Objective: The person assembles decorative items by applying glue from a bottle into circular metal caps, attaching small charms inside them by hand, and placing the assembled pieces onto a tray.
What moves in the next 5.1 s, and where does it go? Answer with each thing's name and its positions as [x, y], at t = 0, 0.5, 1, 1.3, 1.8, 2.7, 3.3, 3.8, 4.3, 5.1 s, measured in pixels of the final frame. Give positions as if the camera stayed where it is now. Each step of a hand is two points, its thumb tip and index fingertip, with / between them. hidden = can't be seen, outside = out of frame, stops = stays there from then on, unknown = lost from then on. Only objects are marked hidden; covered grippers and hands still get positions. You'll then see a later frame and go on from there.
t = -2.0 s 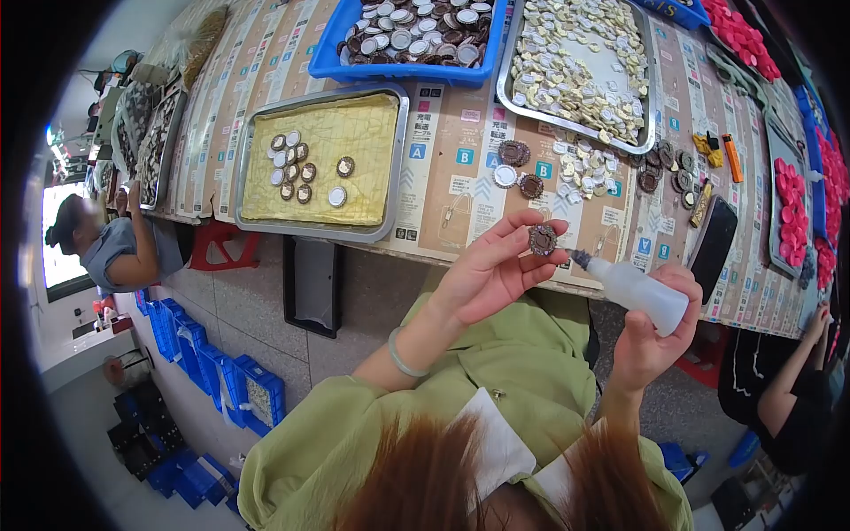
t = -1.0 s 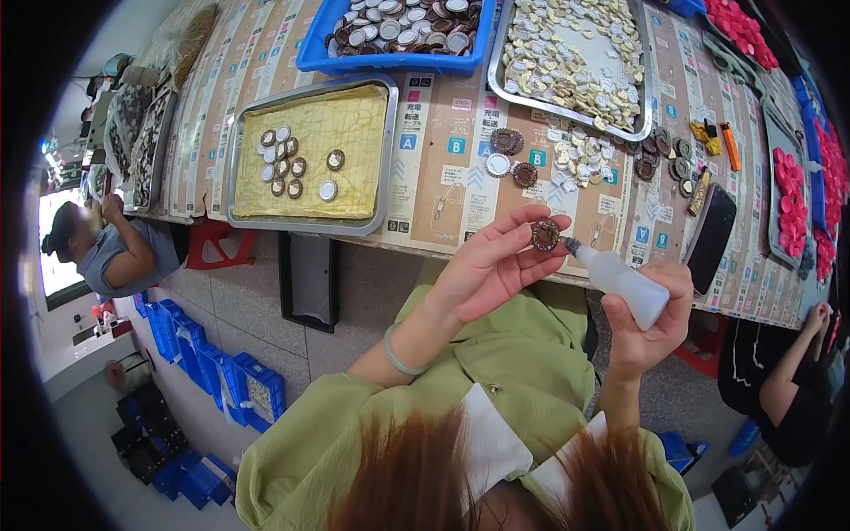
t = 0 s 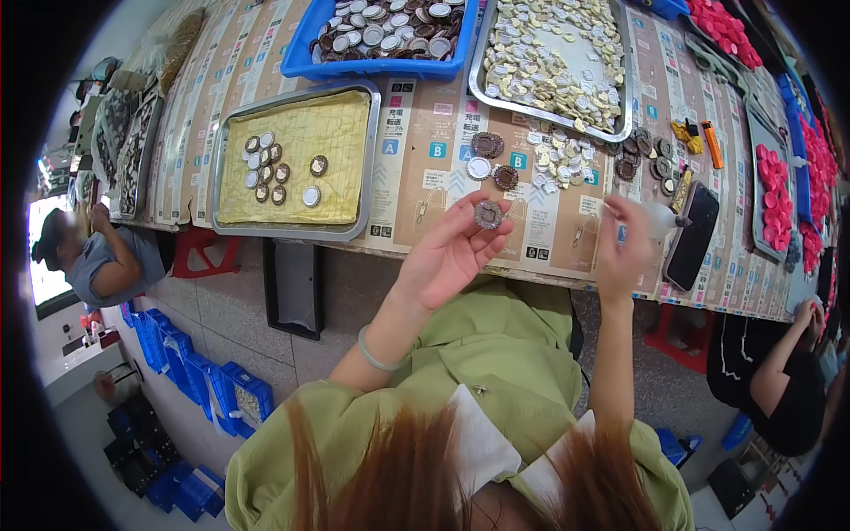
round brown metal cap: [487, 214] [500, 223] [500, 225] [506, 228] [520, 235] [521, 235] [530, 240] [526, 249] [526, 254] [327, 161]
small gold and white charm: hidden hidden [571, 210] [573, 213] [550, 230] [548, 232] [528, 239] [524, 248] [525, 252] [327, 161]
left hand: [462, 207]/[484, 193] [476, 215]/[498, 204] [476, 216]/[499, 205] [484, 218]/[506, 209] [499, 225]/[521, 213] [496, 225]/[523, 213] [509, 232]/[530, 219] [518, 246]/[531, 233] [517, 250]/[532, 239] [412, 173]/[416, 155]
right hand: [604, 219]/[613, 201] [579, 202]/[584, 191] [584, 227]/[583, 220] [578, 223]/[585, 212] [558, 236]/[557, 226] [557, 241]/[558, 228] [539, 253]/[538, 239] [569, 250]/[571, 238] [572, 251]/[574, 240] [658, 238]/[696, 231]

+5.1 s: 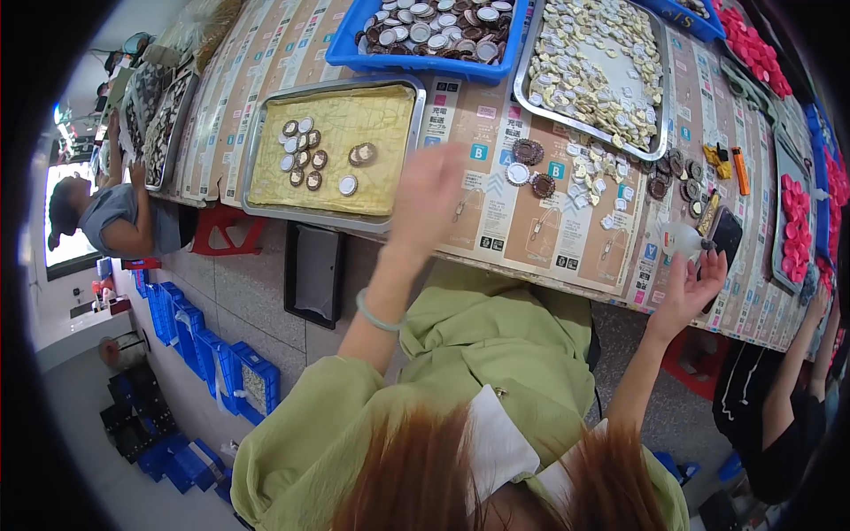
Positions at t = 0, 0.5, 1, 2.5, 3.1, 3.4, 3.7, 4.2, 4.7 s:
white plastic glue bottle: [688, 242] [690, 251] [650, 270] [627, 297] [681, 241] stops
round brown metal cap: [518, 174] [508, 170] [547, 225] [558, 248] [534, 232] [536, 236] [531, 234] [540, 240] [552, 251]
small gold and white charm: [607, 222] [607, 222] [607, 222] [607, 222] [607, 222] [608, 225] [582, 224] [574, 241] [552, 249]
left hand: [455, 172]/[460, 154] [515, 179]/[519, 159] [527, 212]/[553, 201] [538, 231]/[565, 230] [512, 215]/[539, 213] [520, 220]/[543, 219] [515, 219]/[538, 218] [524, 224]/[548, 225] [537, 235]/[557, 237]
right hand: [684, 259]/[720, 255] [683, 252]/[693, 240] [635, 288]/[664, 264] [601, 314]/[646, 292] [677, 251]/[702, 256] [607, 230]/[617, 225] [594, 245]/[607, 232] [581, 248]/[590, 236] [562, 265]/[562, 253]

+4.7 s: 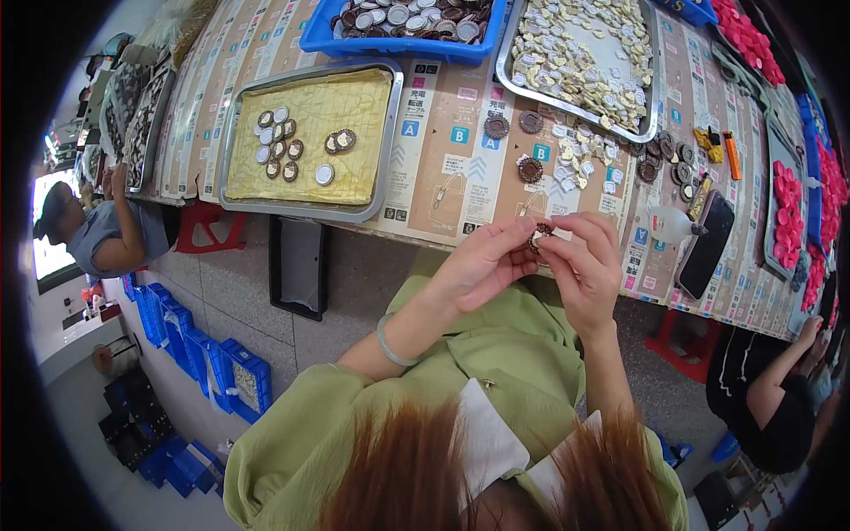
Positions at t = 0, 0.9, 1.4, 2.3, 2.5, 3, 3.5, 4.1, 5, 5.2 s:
round brown metal cap: [539, 238] [541, 245] [524, 232] [308, 146] [298, 151] [309, 150] hidden hidden hidden hidden
small gold and white charm: [539, 235] [540, 244] [524, 232] [308, 146] [298, 151] [309, 150] hidden hidden hidden hidden
metal tweezers: hidden hidden hidden [811, 146] [811, 146] [811, 146] [811, 146] [779, 127] [776, 47] [773, 53]
left hand: [523, 220]/[544, 222] [542, 247]/[555, 236] [524, 236]/[533, 224] [301, 145]/[304, 130] [293, 147]/[298, 138] [303, 145]/[307, 136] [332, 154]/[318, 132] [583, 231]/[583, 216] [628, 270]/[641, 261] [627, 272]/[638, 263]
right hand: [550, 252]/[550, 240] [591, 249]/[590, 237] [554, 255]/[558, 239] [765, 323]/[775, 321] [762, 321]/[771, 318] [755, 318]/[761, 315] [815, 245]/[820, 240] [786, 135]/[786, 135] [781, 73]/[769, 58] [775, 73]/[765, 66]

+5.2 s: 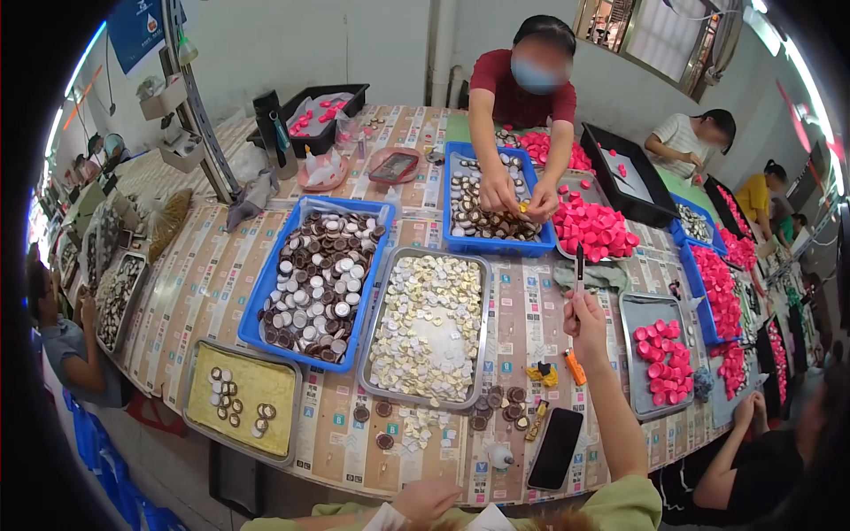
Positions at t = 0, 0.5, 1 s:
metal tweezers: [579, 272] [596, 301] [595, 316]
left hand: [454, 496]/[461, 489] [436, 493]/[443, 481] [432, 490]/[435, 487]
right hand: [578, 296]/[568, 295] [591, 333]/[582, 328] [581, 342]/[575, 340]

